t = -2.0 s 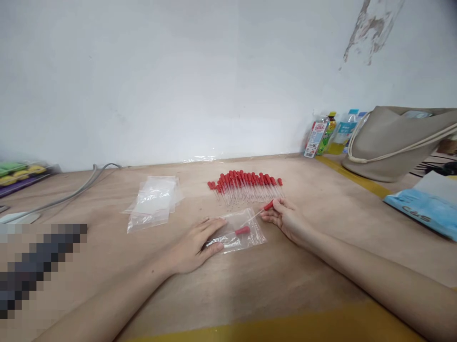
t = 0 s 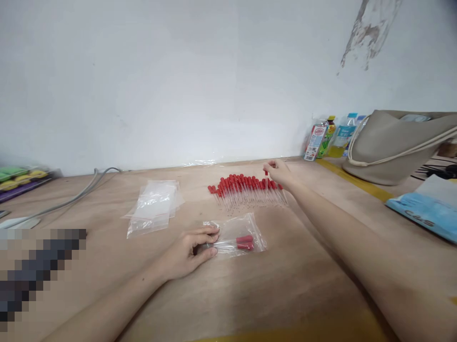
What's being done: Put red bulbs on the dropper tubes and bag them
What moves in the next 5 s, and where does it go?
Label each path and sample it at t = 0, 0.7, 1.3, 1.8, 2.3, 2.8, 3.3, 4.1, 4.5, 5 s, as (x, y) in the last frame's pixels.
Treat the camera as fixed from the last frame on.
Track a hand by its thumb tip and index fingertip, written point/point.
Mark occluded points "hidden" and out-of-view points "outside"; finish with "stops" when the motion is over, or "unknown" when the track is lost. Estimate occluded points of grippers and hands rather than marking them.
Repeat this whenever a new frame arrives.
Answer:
dropper with red bulb: (267, 184) (263, 214) (238, 234) (235, 231) (235, 231) (235, 231) hidden hidden hidden hidden
dropper with red bulb: (283, 194) (283, 194) (283, 194) (283, 192) (289, 190) (262, 212) (239, 228) (236, 229) stops
dropper with red bulb: hidden hidden hidden hidden hidden hidden (278, 192) (276, 191) (273, 186) (271, 204)
left hand: (215, 250)/(223, 240) (216, 248)/(225, 234) (218, 249)/(226, 228) stops
right hand: (265, 165)/(265, 168) (275, 199)/(277, 205) (257, 228)/(251, 225) (279, 183)/(283, 186) (289, 176)/(290, 175) (275, 200)/(280, 199) (251, 219)/(251, 221) (267, 184)/(273, 188) (270, 177)/(274, 186) (271, 198)/(279, 192)

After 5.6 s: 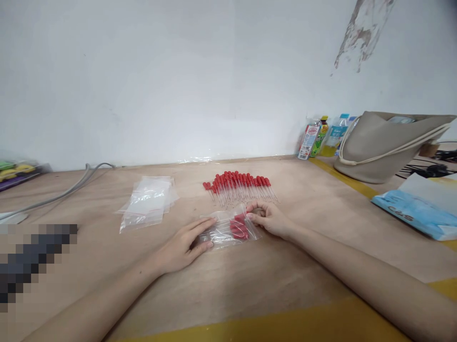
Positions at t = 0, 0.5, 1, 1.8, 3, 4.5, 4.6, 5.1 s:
clear zip bag: (228, 228) (229, 227) (225, 234) (195, 212) (186, 196) stops
clear zip bag: hidden hidden hidden (153, 194) (155, 193) (233, 234) stops
dropper with red bulb: (234, 219) (228, 220) (226, 223) hidden hidden hidden hidden hidden
dropper with red bulb: hidden hidden hidden hidden (259, 188) (258, 213) (252, 216) (239, 234)
left hand: (211, 243)/(218, 220) (211, 243)/(218, 221) (203, 243)/(214, 226) (196, 231)/(210, 221) (160, 201)/(160, 188) (221, 250)/(226, 225) stops
right hand: (246, 216)/(248, 213) (241, 212)/(241, 215) (246, 222)/(247, 218) (243, 229)/(244, 228) (259, 183)/(256, 184) (271, 196)/(273, 199) (265, 201)/(267, 202) (257, 232)/(253, 228)

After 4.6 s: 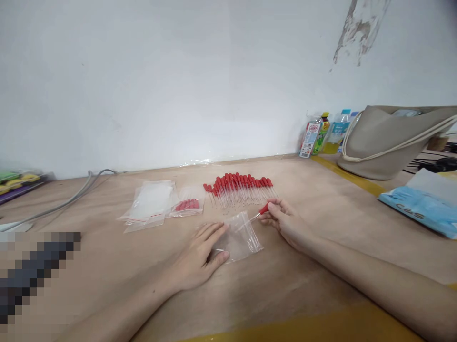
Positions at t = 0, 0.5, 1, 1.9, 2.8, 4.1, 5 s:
dropper with red bulb: (254, 219) (241, 238) (231, 245) (241, 249) stops
left hand: (225, 253)/(230, 227) (226, 253)/(232, 229) (223, 256)/(232, 239) (221, 256)/(230, 242) (221, 256)/(231, 242) (222, 256)/(230, 234) unknown
right hand: (268, 203)/(269, 204) (260, 235)/(256, 231) (252, 240)/(252, 238) (260, 217)/(265, 218) unknown

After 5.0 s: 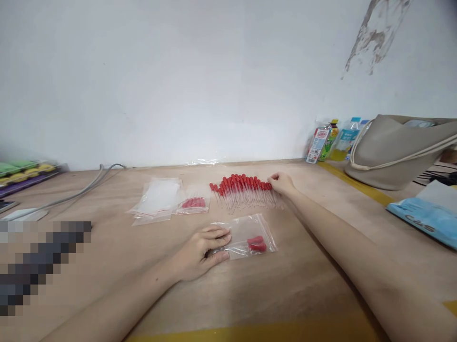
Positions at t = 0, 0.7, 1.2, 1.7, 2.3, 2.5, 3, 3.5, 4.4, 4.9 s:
dropper with red bulb: (273, 190) (265, 218) (255, 229) (246, 234) (243, 235) (243, 235) (243, 235) (243, 235) (243, 235) hidden
dropper with red bulb: hidden hidden hidden hidden hidden (274, 193) (273, 193) (282, 196) (256, 221) (247, 228)
right hand: (269, 180)/(269, 181) (276, 204)/(281, 206) (269, 224)/(273, 222) (262, 229)/(268, 223) (266, 216)/(264, 213) (275, 198)/(275, 199) (269, 185)/(272, 186) (284, 178)/(283, 183) (271, 214)/(276, 211) (261, 225)/(264, 221)

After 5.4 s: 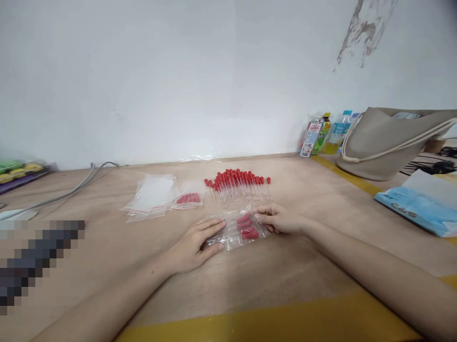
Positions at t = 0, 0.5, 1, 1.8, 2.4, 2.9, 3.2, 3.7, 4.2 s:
clear zip bag: (237, 229) (238, 228) (239, 229) (238, 228) (236, 228) (241, 230) (242, 227) (224, 238) (186, 188)
dropper with red bulb: (270, 188) (270, 187) (276, 192) (244, 216) (238, 219) (233, 221) hidden hidden hidden
left hand: (222, 246)/(229, 223) (220, 247)/(229, 225) (221, 247)/(230, 225) (221, 246)/(228, 220) (221, 246)/(228, 220) (221, 247)/(230, 224) (216, 237)/(221, 215) (214, 241)/(233, 225) (189, 190)/(191, 187)
right hand: (252, 219)/(248, 222) (266, 182)/(272, 182) (278, 183)/(281, 178) (256, 211)/(259, 210) unknown

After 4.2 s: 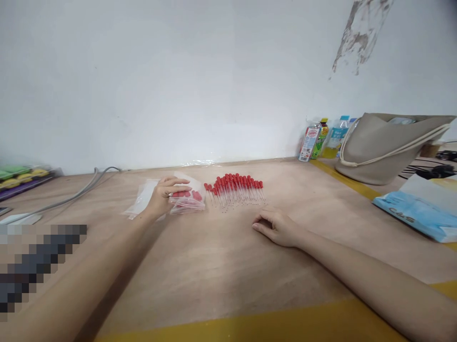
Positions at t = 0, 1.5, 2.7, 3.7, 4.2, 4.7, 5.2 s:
clear zip bag: (146, 196) (229, 246) (231, 240) (226, 238) (235, 240) (238, 240) (236, 236)
dropper with red bulb: hidden (263, 192) hidden (245, 232) (249, 239) (243, 247) (243, 245)
left hand: (188, 194)/(191, 192) (210, 236)/(230, 241) (228, 258)/(238, 240) (229, 255)/(237, 227) (221, 259)/(233, 236) stops
right hand: (256, 226)/(256, 228) (263, 216)/(256, 216) unknown

